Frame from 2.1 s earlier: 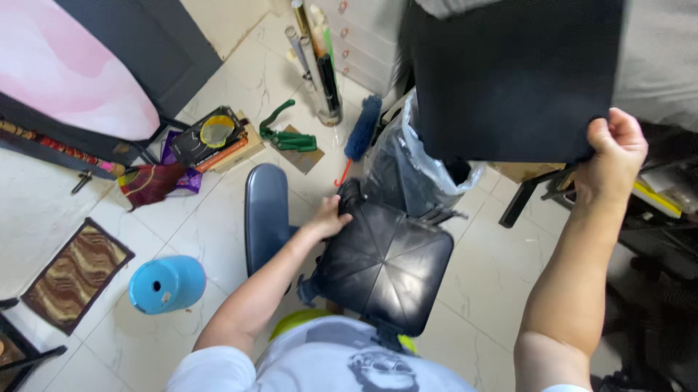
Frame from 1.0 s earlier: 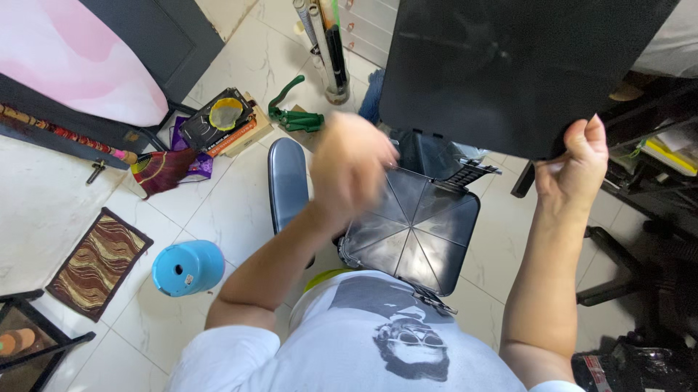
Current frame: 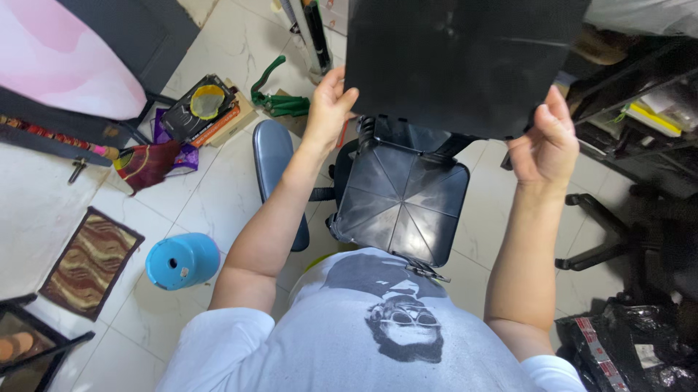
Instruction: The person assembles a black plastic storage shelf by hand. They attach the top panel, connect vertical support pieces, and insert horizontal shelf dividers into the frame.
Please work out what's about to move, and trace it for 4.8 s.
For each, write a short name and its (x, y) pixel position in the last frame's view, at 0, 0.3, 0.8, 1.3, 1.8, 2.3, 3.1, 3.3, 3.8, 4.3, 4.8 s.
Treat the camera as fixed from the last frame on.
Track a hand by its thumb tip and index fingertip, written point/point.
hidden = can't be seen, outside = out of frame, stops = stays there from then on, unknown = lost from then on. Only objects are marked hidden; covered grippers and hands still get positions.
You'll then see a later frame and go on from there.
black square ribbed plastic panel: (453, 57) (490, 51) (424, 34) (416, 132) (433, 175) (494, 132) (460, 100) (460, 104) (453, 108) (437, 108) (431, 102)
black plastic tiered shelf frame: (402, 201) (402, 201) (402, 201) (402, 201) (381, 247) (390, 202) (390, 193) (388, 191) (392, 195) (389, 201) (384, 197)
left hand: (355, 92)/(355, 69) (392, 113)/(383, 48) (416, 96)/(404, 72) (348, 184)/(356, 160) (348, 246)/(344, 209) (385, 196)/(384, 177) (386, 143)/(387, 116) (387, 143)/(389, 117) (371, 125)/(382, 120) (359, 118)/(377, 118) (351, 111)/(367, 113)
right hand: (543, 109)/(538, 77) (554, 105)/(567, 83) (371, 114)/(372, 65) (502, 173)/(466, 162) (486, 189)/(480, 175) (551, 152)/(529, 147) (514, 108)/(501, 101) (508, 115)/(498, 106) (501, 120)/(500, 101) (486, 123)/(488, 105) (480, 116)/(480, 102)

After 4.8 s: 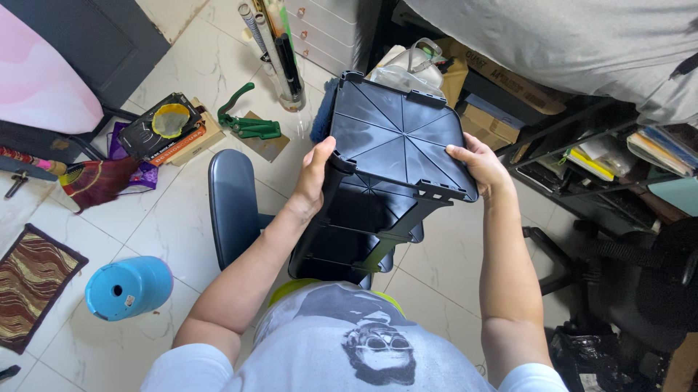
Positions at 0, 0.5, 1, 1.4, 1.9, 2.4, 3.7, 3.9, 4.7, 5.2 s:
black square ribbed plastic panel: (404, 135) (396, 139) (396, 137) (404, 136) (404, 132) (411, 126) (443, 103) (437, 93) (415, 106) (395, 108)
black plastic tiered shelf frame: (358, 226) (358, 220) (357, 219) (361, 223) (362, 223) (368, 208) (384, 194) (367, 179) (355, 181) (351, 186)
left hand: (328, 141)/(343, 142) (328, 129)/(335, 138) (324, 133)/(329, 141) (323, 140)/(331, 147) (324, 139)/(334, 142) (364, 143)/(340, 108) (420, 161)/(415, 124) (441, 151)/(430, 132) (439, 149)/(427, 156) (418, 155)/(410, 159)
right hand: (448, 149)/(449, 135) (443, 154)/(447, 141) (461, 183)/(460, 177) (462, 195)/(464, 201) (463, 188)/(466, 191) (477, 162)/(469, 164) (500, 147)/(502, 155) (494, 142)/(496, 150) (474, 147)/(477, 151) (453, 152)/(459, 162)

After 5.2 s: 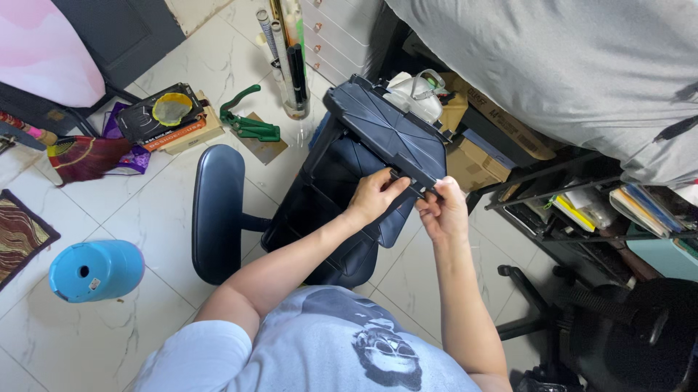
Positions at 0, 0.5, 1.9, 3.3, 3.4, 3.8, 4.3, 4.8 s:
black square ribbed plastic panel: (390, 133) (389, 119) (388, 148) (387, 156) (392, 158) (397, 152) (393, 152) (403, 155)
black plastic tiered shelf frame: (338, 201) (330, 207) (323, 213) (338, 230) (338, 226) (335, 222) (328, 213) (329, 216)
left hand: (407, 180)/(399, 183) (383, 196)/(381, 189) (390, 193)/(387, 197) (329, 156)/(336, 148) (335, 161)/(342, 152) (350, 164)/(359, 148) (355, 166)/(361, 146) (373, 169)/(382, 152)
right hand: (440, 183)/(444, 192) (427, 191)/(435, 204) (424, 215)/(428, 224) (339, 178)/(342, 150) (348, 177)/(351, 154) (374, 171)/(374, 160) (373, 168)/(375, 160) (387, 170)/(389, 169)

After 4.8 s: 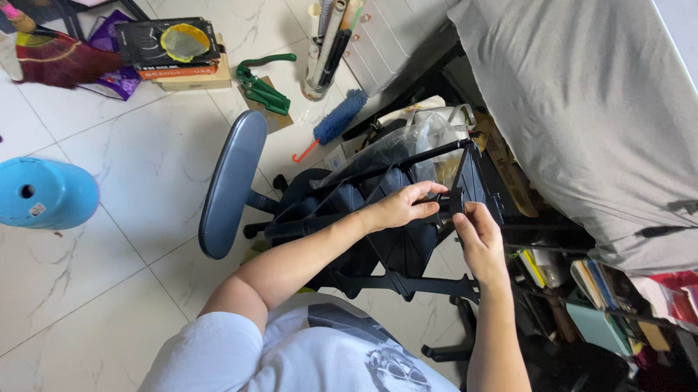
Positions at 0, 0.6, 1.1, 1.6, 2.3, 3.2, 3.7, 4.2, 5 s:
black square ribbed plastic panel: (478, 207) (478, 212) (425, 225) (450, 205) (466, 223) (482, 200) (445, 176) (451, 178) (449, 172)
black plastic tiered shelf frame: (376, 237) (381, 235) (361, 264) (377, 258) (393, 267) (396, 264) (369, 251) (375, 258) (391, 250)
left hand: (438, 208)/(449, 193) (437, 193)/(441, 180) (354, 196)/(357, 168) (380, 175)/(383, 154) (390, 190)/(396, 165) (413, 144)/(422, 147) (396, 128)/(398, 136) (446, 201)/(473, 189) (446, 194)/(469, 188)
right hand: (456, 216)/(457, 214) (440, 216)/(444, 210) (503, 236)/(509, 230) (464, 274)/(445, 254) (454, 287)/(429, 278) (513, 245)/(465, 241) (464, 220)/(452, 214) (453, 219)/(458, 218) (466, 212)/(479, 194)

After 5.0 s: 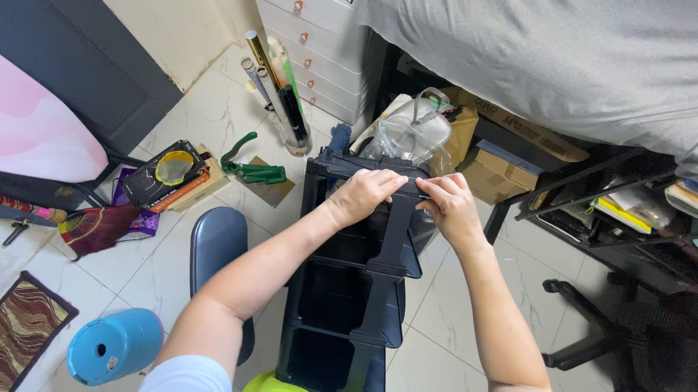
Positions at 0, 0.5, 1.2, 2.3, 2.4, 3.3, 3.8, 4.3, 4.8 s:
black square ribbed plastic panel: (376, 172) (378, 172) (370, 163) (371, 158) (372, 158) (369, 156) (367, 160) (360, 162) (367, 170)
black plastic tiered shelf frame: (349, 283) (349, 284) (348, 268) (348, 273) (349, 273) (347, 271) (344, 273) (340, 277) (332, 279)
left hand: (389, 195)/(406, 179) (388, 197)/(406, 183) (386, 192)/(396, 176) (385, 184)/(394, 171) (384, 183)/(394, 171) (385, 184)/(399, 169) (388, 181)/(395, 173) (382, 190)/(399, 164) (316, 178)/(325, 156)
right hand: (418, 205)/(418, 180) (418, 208)/(418, 183) (411, 204)/(410, 177) (389, 190)/(399, 177) (388, 192)/(398, 177) (417, 195)/(414, 170) (415, 191)/(409, 172) (415, 193)/(406, 175) (369, 188)/(369, 160)

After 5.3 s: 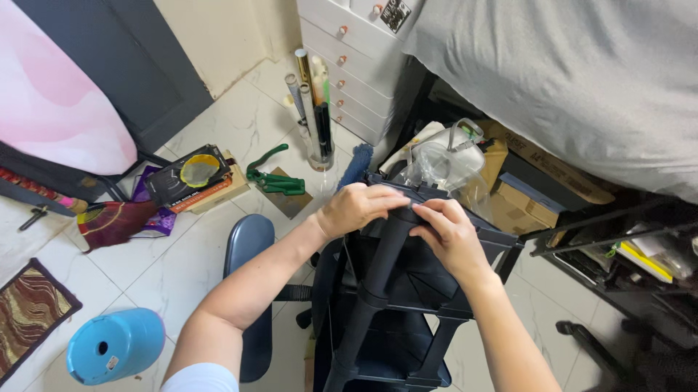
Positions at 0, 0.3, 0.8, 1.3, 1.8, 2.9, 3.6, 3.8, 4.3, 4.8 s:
black square ribbed plastic panel: (436, 207) (433, 208) (432, 212) (427, 209) (432, 217) (426, 206) (420, 202) (421, 201) (415, 199) (418, 204)
black plastic tiered shelf frame: (387, 299) (388, 297) (388, 306) (385, 318) (389, 335) (397, 329) (399, 321) (402, 324) (397, 317) (394, 320)
left hand: (387, 213)/(406, 199) (390, 214)/(407, 205) (381, 217)/(399, 209) (388, 239)/(368, 194) (386, 232)/(387, 201) (442, 233)/(460, 209) (438, 229)/(455, 207) (440, 225)/(458, 209) (437, 224)/(447, 207) (402, 199)/(392, 173)
right hand: (411, 233)/(415, 206) (412, 231)/(418, 210) (409, 238)/(412, 215) (395, 226)/(397, 205) (392, 225)/(396, 211) (451, 228)/(454, 215) (471, 240)/(472, 208) (470, 235)/(475, 207) (464, 224)/(461, 205) (468, 236)/(461, 207)

